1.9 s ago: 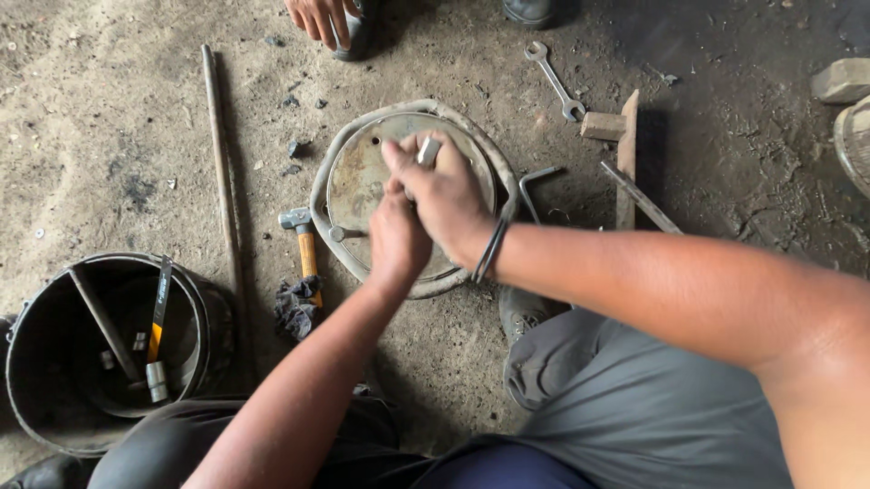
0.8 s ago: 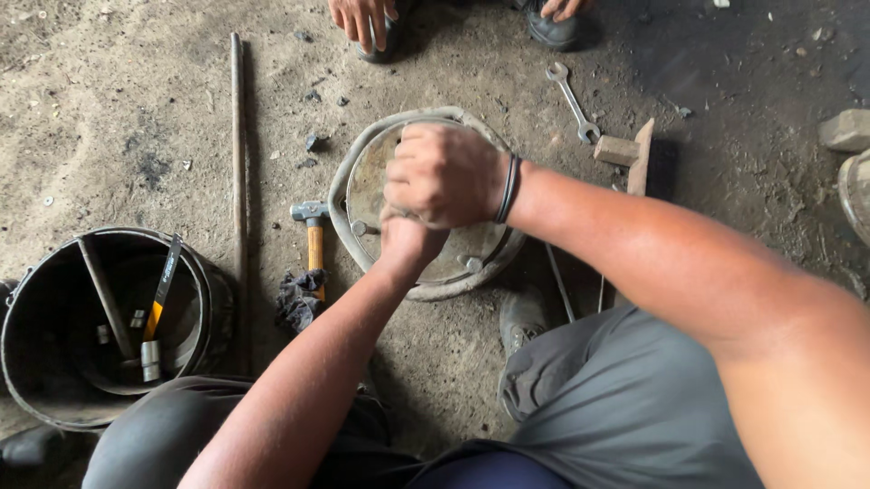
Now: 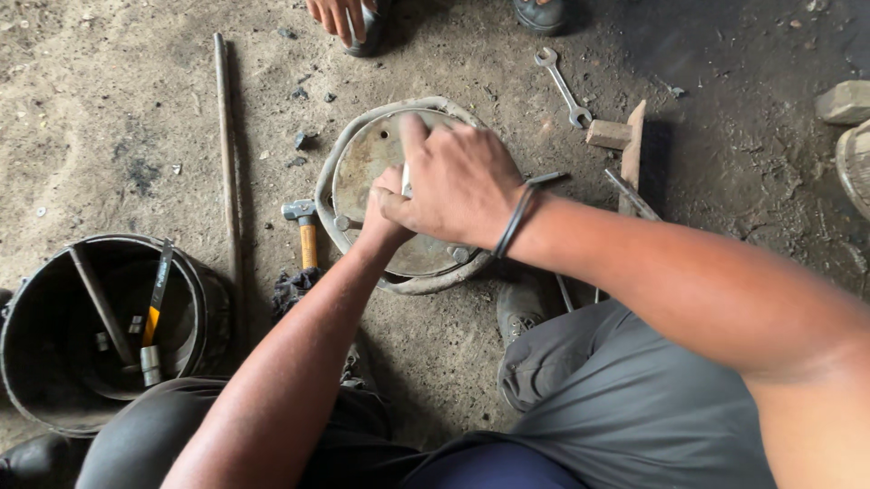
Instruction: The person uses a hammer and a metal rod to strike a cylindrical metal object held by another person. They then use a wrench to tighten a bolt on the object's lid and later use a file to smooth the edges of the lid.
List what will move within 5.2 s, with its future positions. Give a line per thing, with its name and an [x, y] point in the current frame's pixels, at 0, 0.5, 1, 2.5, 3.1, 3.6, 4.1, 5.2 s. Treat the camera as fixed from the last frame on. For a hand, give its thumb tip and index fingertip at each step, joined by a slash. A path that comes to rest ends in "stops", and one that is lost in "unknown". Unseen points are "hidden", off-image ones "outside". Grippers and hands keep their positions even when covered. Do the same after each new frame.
silver metal eye bolt: [408, 178] [427, 162] [414, 165] [380, 193] [403, 180] [424, 167] [418, 163] [396, 196]
left hand: [436, 191]/[428, 190] [430, 185]/[427, 180] [429, 184]/[416, 148] [422, 200]/[422, 185] [435, 185]/[429, 160] [436, 176]/[429, 166] [428, 185]/[417, 149] [432, 189]/[440, 176]
right hand: [394, 193]/[422, 153] [441, 179]/[439, 165] [404, 124]/[403, 171] [359, 191]/[385, 178] [399, 204]/[356, 167] [436, 186]/[436, 173] [413, 121]/[407, 169] [418, 186]/[401, 186]

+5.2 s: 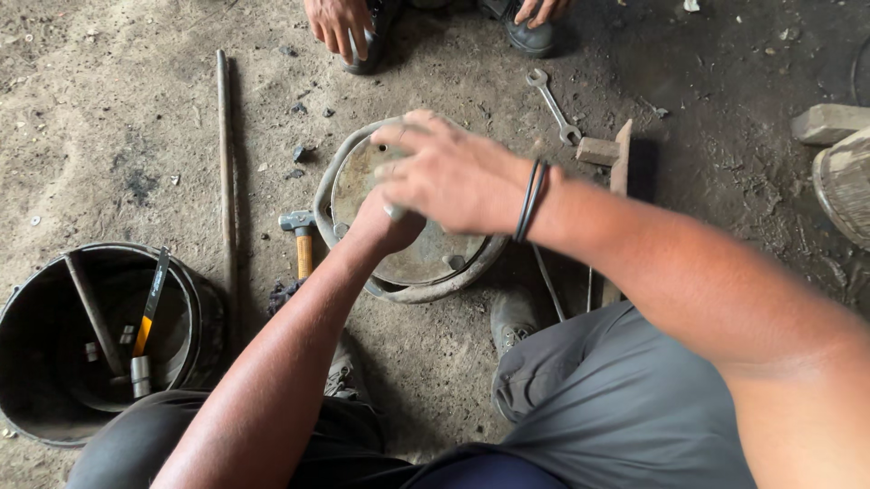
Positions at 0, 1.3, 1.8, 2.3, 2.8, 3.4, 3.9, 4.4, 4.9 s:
silver metal eye bolt: [394, 206] [421, 169] [421, 164] hidden hidden [406, 192] [421, 176] [425, 161] [413, 147]
left hand: [428, 201]/[436, 188] [424, 192]/[418, 183] [420, 207]/[410, 186] [427, 203]/[426, 178] [428, 194]/[427, 178] [419, 205]/[412, 197] [421, 197]/[410, 188] [415, 208]/[409, 202] [414, 206]/[398, 206]
right hand: [416, 196]/[400, 196] [435, 168]/[427, 162] [397, 135]/[395, 141] [363, 180]/[353, 167] [374, 205]/[376, 203] [395, 219]/[439, 202] [420, 181]/[410, 172] [375, 121]/[392, 166] [413, 173]/[428, 173]

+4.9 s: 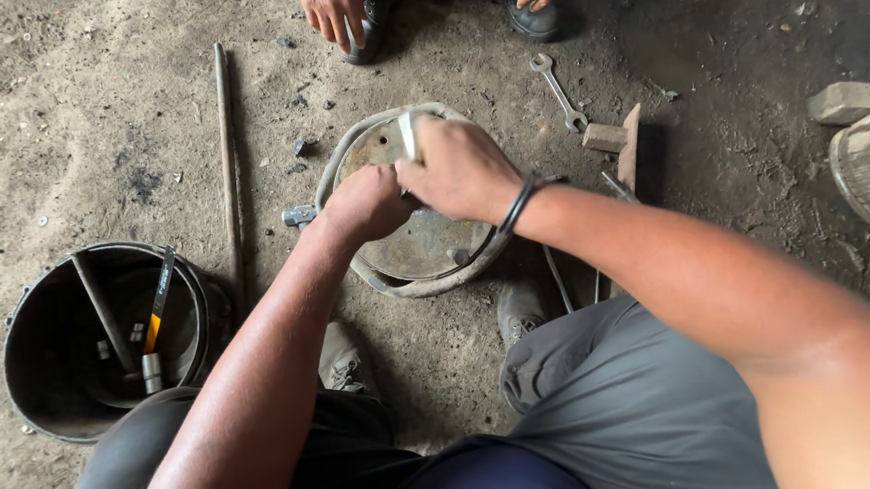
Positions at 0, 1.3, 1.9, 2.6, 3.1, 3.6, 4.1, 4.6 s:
silver metal eye bolt: [411, 139] [422, 162] [412, 141] [399, 163] [390, 178] [378, 187] [416, 180] [415, 168]
left hand: [414, 199]/[398, 200] [433, 198]/[400, 198] [428, 198]/[394, 189] [410, 197]/[405, 196] [409, 198]/[404, 195] [408, 200]/[407, 199] [421, 192]/[415, 185] [423, 192]/[417, 178]
right hand: [411, 165]/[426, 165] [425, 169]/[400, 165] [376, 124]/[400, 132] [397, 180]/[382, 169] [377, 207]/[462, 201] [379, 169]/[425, 214] [424, 201]/[450, 200] [424, 167]/[422, 146]

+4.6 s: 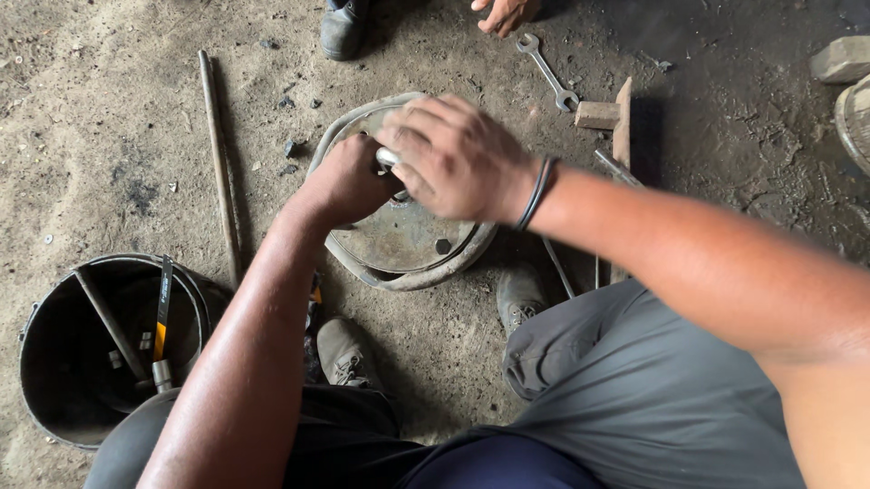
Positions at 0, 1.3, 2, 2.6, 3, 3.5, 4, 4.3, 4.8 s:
silver metal eye bolt: [389, 159] hidden [389, 193] [401, 172] [400, 155] [374, 175] [375, 184] [375, 190] [376, 198]
left hand: [403, 183]/[396, 169] [384, 158]/[388, 142] [396, 195]/[396, 182] [405, 193]/[383, 193] [408, 193]/[389, 187] [393, 184]/[399, 183] [395, 185]/[394, 190] [392, 186]/[389, 186] [391, 190]/[390, 172]
right hand: [390, 157]/[388, 136] [303, 197]/[279, 127] [382, 220]/[386, 174] [421, 179]/[435, 178] [382, 160]/[369, 161] [316, 138]/[353, 158] [379, 153]/[370, 143] [371, 159]/[346, 144] [363, 212]/[380, 178]

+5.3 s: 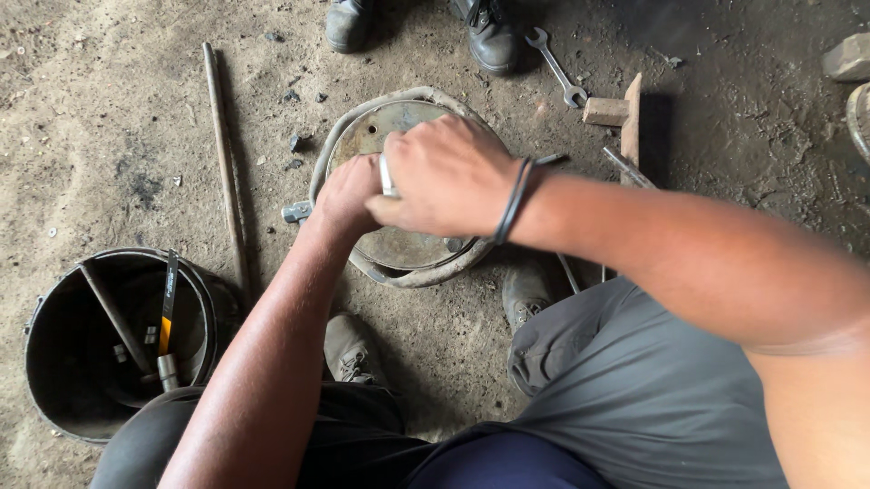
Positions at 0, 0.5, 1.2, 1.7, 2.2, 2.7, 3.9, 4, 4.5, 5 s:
silver metal eye bolt: [387, 175] [402, 146] [407, 121] [388, 178] [405, 164] [426, 149] [423, 166] [431, 154] [407, 210] [405, 152]
left hand: [402, 190]/[390, 181] [419, 188]/[401, 174] [410, 183]/[392, 188] [409, 184]/[407, 178] [419, 181]/[414, 183] [435, 188]/[413, 165] [427, 194]/[407, 189] [420, 194]/[405, 190] [411, 192]/[404, 182] [414, 186]/[411, 172]
right hand: [380, 196]/[416, 173] [397, 127]/[383, 141] [390, 148]/[405, 139] [354, 203]/[364, 152] [363, 191]/[402, 157] [421, 161]/[396, 157] [418, 200]/[379, 146] [428, 167]/[396, 153] [385, 246]/[377, 217] [396, 134]/[373, 143]

